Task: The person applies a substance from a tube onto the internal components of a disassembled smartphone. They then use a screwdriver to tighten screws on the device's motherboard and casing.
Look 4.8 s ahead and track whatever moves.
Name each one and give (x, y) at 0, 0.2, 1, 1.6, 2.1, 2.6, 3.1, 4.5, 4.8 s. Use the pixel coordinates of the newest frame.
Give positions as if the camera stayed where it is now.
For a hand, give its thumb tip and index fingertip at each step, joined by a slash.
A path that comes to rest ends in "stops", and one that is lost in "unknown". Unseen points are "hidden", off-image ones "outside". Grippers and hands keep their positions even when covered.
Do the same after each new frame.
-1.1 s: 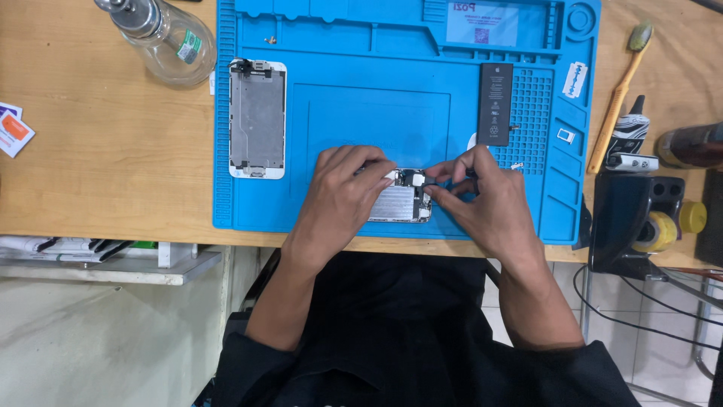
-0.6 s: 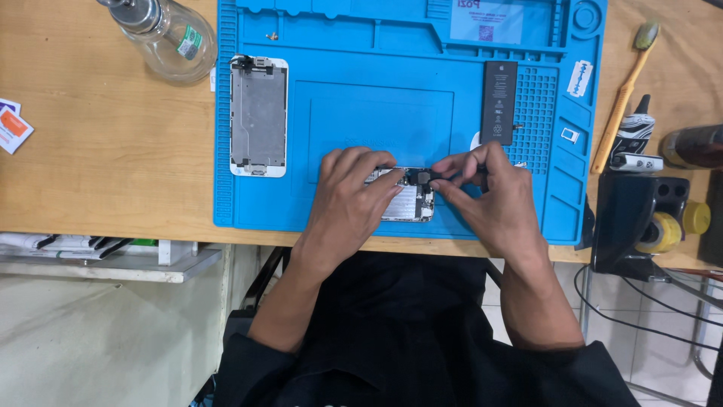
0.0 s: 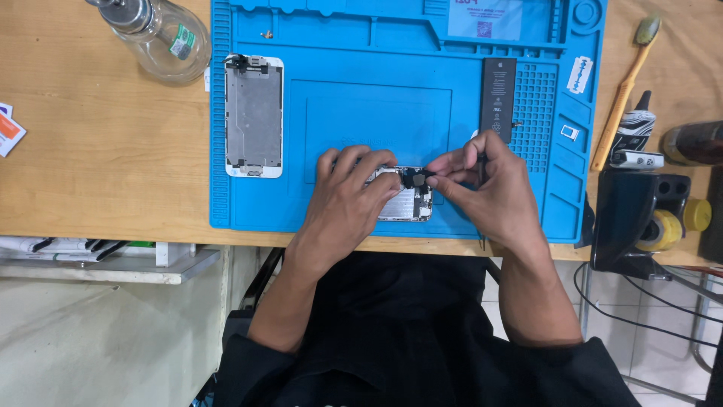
metal precision screwdriver: (482, 175) (486, 173) (479, 179) (481, 179) (482, 177) (481, 177) (485, 177) (501, 230) (556, 246)
left hand: (397, 187)/(395, 189) (396, 187)/(394, 189) (396, 189)/(392, 190) (397, 191)/(392, 193) (398, 190)/(393, 191) (398, 189)/(396, 187) (407, 200)/(414, 188) (422, 207)/(421, 176) (424, 208)/(426, 175)
right hand: (427, 183)/(459, 167) (433, 181)/(466, 162) (424, 182)/(452, 174) (423, 182)/(456, 176) (425, 180)/(457, 176) (424, 179)/(456, 177) (429, 180)/(463, 174) (464, 227)/(534, 234) (511, 234)/(589, 255)

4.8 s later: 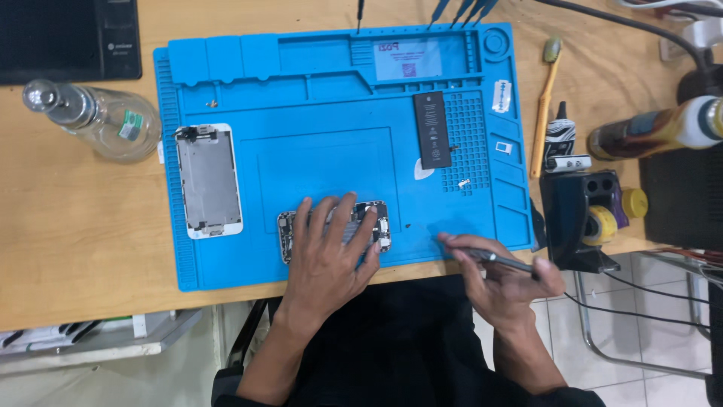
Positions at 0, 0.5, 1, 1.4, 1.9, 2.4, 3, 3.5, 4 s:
metal precision screwdriver: (495, 260) (541, 208) (537, 204) (539, 202) (535, 210) (448, 230) (437, 237) stops
left hand: (377, 241)/(374, 211) (371, 244)/(373, 211) (372, 249)/(372, 210) (372, 251)/(372, 209) (370, 250)/(366, 208) (368, 245)/(355, 227) (366, 242)/(365, 237) stops
right hand: (459, 254)/(519, 266) (516, 193)/(567, 219) (513, 189)/(565, 211) (516, 187)/(565, 207) (518, 192)/(576, 218) (423, 230)/(480, 219) (415, 239)/(476, 220) stops

